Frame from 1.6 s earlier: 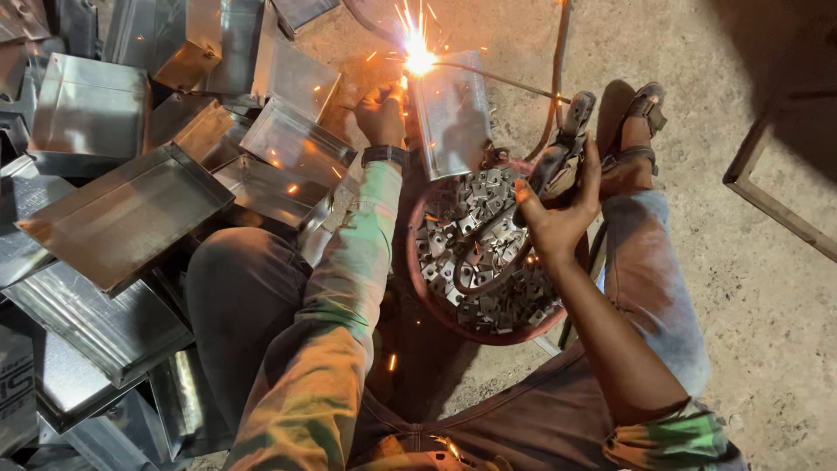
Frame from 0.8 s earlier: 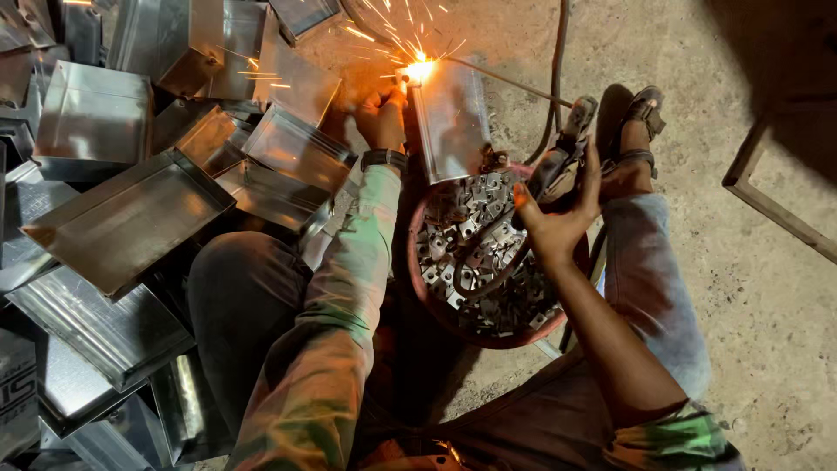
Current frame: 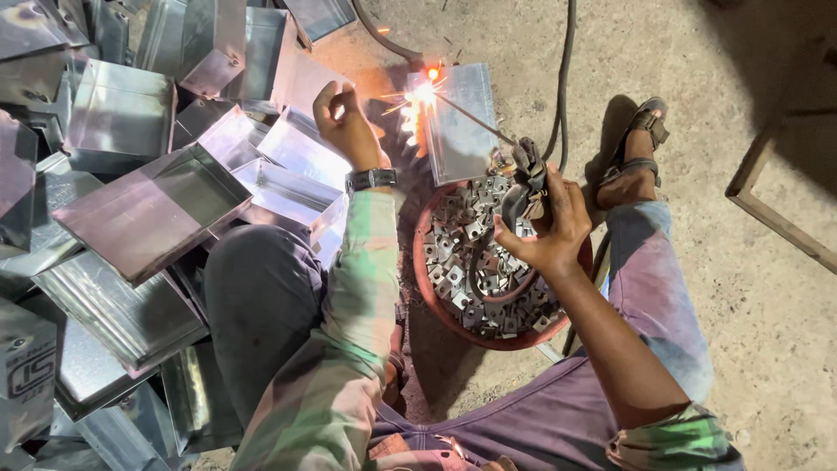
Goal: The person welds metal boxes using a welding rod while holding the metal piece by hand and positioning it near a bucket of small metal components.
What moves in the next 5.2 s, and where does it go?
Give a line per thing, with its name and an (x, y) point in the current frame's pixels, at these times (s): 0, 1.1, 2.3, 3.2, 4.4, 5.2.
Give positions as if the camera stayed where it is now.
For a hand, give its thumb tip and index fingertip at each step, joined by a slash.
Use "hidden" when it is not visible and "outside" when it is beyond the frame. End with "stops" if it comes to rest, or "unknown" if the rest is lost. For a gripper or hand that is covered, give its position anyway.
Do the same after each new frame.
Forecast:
electrode holder with welding rod: (527, 186) (570, 175) outside (761, 153) (667, 171) (649, 158)
galvanized metal box: (152, 213) (152, 213) (152, 213) (152, 213) (425, 104) (469, 136)
left hand: (349, 93)/(339, 89) (348, 106)/(336, 102) outside (401, 187)/(391, 168) (385, 135)/(383, 133) (434, 194)/(437, 194)
right hand: (502, 214)/(551, 165) (530, 199)/(598, 152) (774, 197)/outside (701, 178)/(799, 140) (619, 193)/(698, 153) (599, 195)/(683, 145)

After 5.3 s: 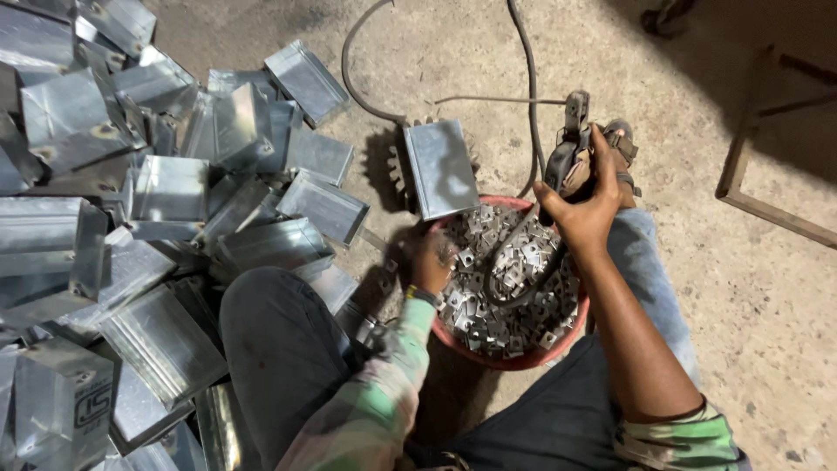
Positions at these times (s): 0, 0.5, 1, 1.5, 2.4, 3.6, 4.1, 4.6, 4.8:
electrode holder with welding rod: (569, 150) (551, 154) (565, 149) (559, 148) (520, 165) (512, 168) (503, 183) (489, 192) (490, 192)
small metal tab with hole: hidden (441, 243) (400, 140) (410, 131) (399, 129) (400, 135) (396, 130) (398, 133) hidden
left hand: (448, 249)/(443, 236) (441, 247)/(440, 243) (402, 147)/(398, 138) (403, 129)/(396, 120) (396, 135)/(392, 138) (394, 147)/(386, 146) (394, 137)/(387, 136) (328, 120)/(315, 120) (313, 113)/(300, 111)
right hand: (538, 184)/(595, 129) (525, 187)/(573, 130) (535, 179)/(587, 131) (529, 177)/(580, 130) (490, 191)/(541, 141) (488, 198)/(531, 148) (485, 209)/(525, 157) (479, 221)/(504, 166) (477, 221)/(504, 167)

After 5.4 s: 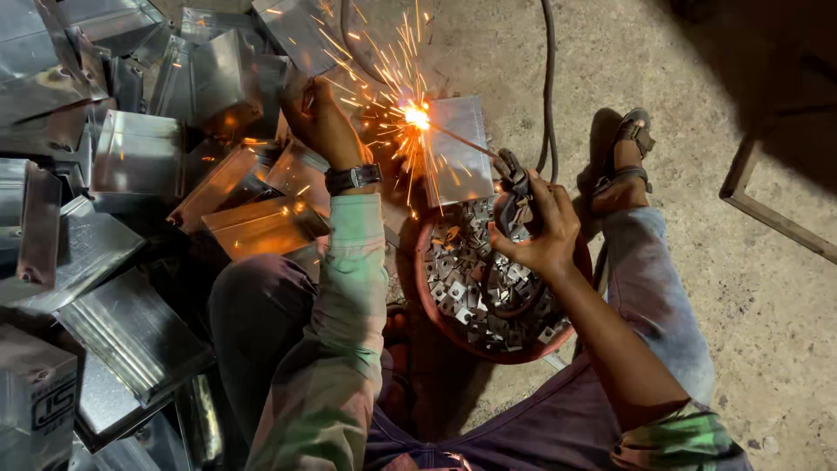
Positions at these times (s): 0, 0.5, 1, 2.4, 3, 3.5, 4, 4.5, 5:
electrode holder with welding rod: (514, 196) (514, 197) (594, 86) (562, 110) (564, 125) (565, 137) (574, 134) (580, 130) (583, 127)
galvanized metal box: (455, 150) (455, 150) (456, 163) (448, 169) (463, 155) stops
small metal tab with hole: hidden hidden hidden (484, 214) (515, 185) stops
small metal tab with hole: hidden hidden hidden hidden hidden hidden (438, 241) (422, 217) (437, 124)
left hand: (321, 83)/(310, 79) (321, 84)/(306, 78) (473, 227)/(479, 220) (409, 174)/(405, 171) (437, 173)/(415, 184) (442, 243)/(444, 220) (441, 239)/(439, 226) (418, 212)/(415, 204) (434, 134)/(430, 122)
right hand: (496, 223)/(532, 170) (497, 224)/(535, 170) (556, 127)/(617, 57) (547, 160)/(590, 84) (547, 154)/(590, 97) (551, 171)/(591, 105) (558, 168)/(599, 103) (559, 166)/(608, 103) (565, 166)/(617, 103)

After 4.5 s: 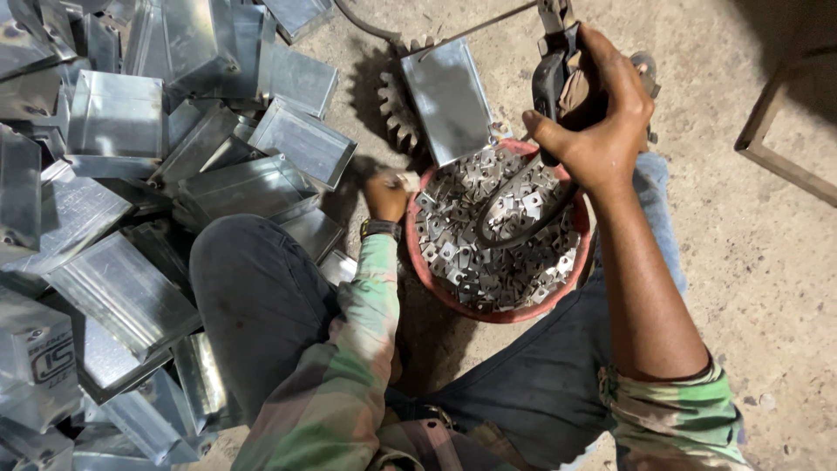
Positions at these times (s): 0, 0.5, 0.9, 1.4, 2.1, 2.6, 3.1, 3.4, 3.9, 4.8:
electrode holder with welding rod: (557, 72) (562, 69) (540, 71) (514, 77) (505, 83) (500, 84) (497, 88) (517, 81) (507, 101) (492, 110)
small metal tab with hole: (407, 181) (409, 74) (400, 68) (381, 69) stops
left hand: (403, 175)/(400, 166) (412, 88)/(406, 75) (405, 84)/(398, 84) (391, 83)/(385, 86) (390, 86)/(384, 87) (384, 92)/(373, 89) (393, 91)/(390, 91) (394, 89)/(390, 92) (376, 76)/(363, 79) (310, 88)/(296, 82)
right hand: (536, 114)/(587, 39) (543, 114)/(597, 40) (524, 118)/(569, 47) (499, 115)/(540, 51) (488, 125)/(524, 54) (485, 126)/(521, 56) (476, 128)/(516, 58) (488, 125)/(539, 56) (493, 146)/(530, 76) (475, 153)/(507, 84)

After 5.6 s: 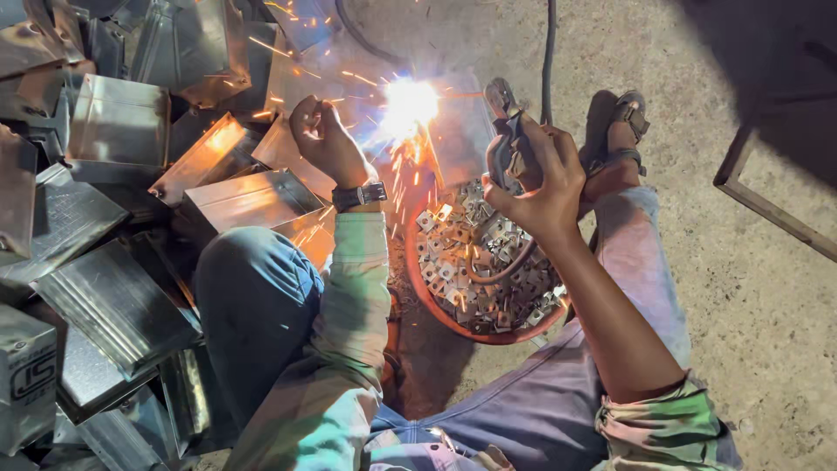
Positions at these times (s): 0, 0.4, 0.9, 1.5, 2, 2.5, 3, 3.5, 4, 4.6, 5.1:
electrode holder with welding rod: (507, 140) (518, 127) (512, 129) (517, 126) (508, 136) (506, 137) (596, 110) (687, 111) (735, 129) (738, 99) (716, 104)
galvanized metal box: (459, 130) (459, 130) (459, 130) (459, 130) (459, 130) (459, 130) (460, 125) (462, 160) hidden hidden hidden
left hand: (326, 105)/(315, 101) (325, 106)/(315, 101) (329, 104)/(316, 98) (327, 107)/(313, 101) (327, 103)/(315, 97) (329, 104)/(316, 99) (399, 145)/(402, 149) (446, 177)/(447, 181) outside (407, 196)/(396, 184) (340, 171)/(305, 161)
right hand: (493, 180)/(526, 118) (499, 164)/(539, 103) (493, 166)/(532, 103) (497, 166)/(539, 105) (493, 177)/(527, 112) (493, 181)/(525, 114) (548, 149)/(626, 96) (625, 144)/(730, 100) (670, 148)/(773, 116) (662, 126)/(785, 89) (652, 127)/(773, 85)

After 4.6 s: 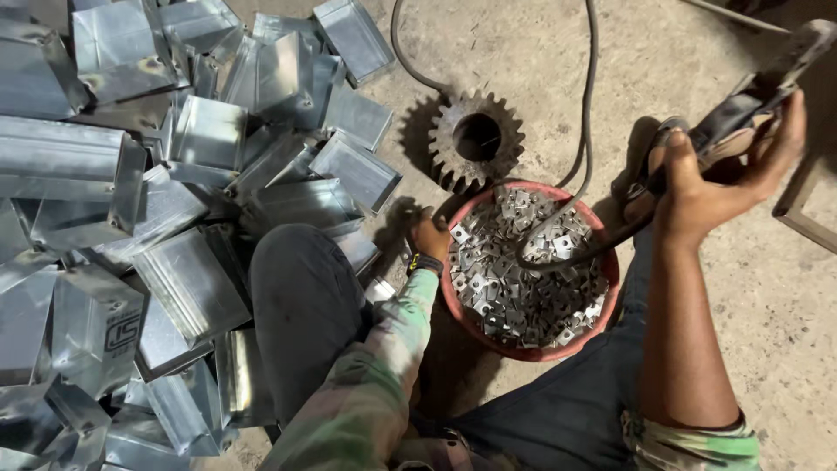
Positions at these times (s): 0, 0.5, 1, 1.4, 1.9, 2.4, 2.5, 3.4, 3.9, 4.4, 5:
electrode holder with welding rod: (743, 111) (720, 116) (718, 114) (716, 121) (666, 131) (698, 129) (711, 129) (607, 127) (583, 138) (568, 135) (560, 137)
galvanized metal box: (298, 205) (298, 205) (296, 186) (464, 120) (489, 154) stops
left hand: (438, 217)/(428, 207) (377, 192)/(347, 182) (343, 150)/(322, 144) (466, 154)/(456, 145) (477, 221)/(474, 216) (515, 228)/(512, 214) (519, 225)/(515, 211) (466, 118)/(464, 110) (465, 131)/(453, 131) (464, 122)/(453, 129) (451, 121)/(446, 123)
right hand: (672, 138)/(789, 100) (660, 139)/(774, 96) (662, 145)/(769, 104) (660, 145)/(767, 101) (625, 150)/(714, 100) (660, 150)/(770, 100) (672, 145)/(795, 102) (583, 158)/(640, 102) (563, 168)/(612, 118) (548, 169)/(592, 115) (544, 172)/(584, 115)

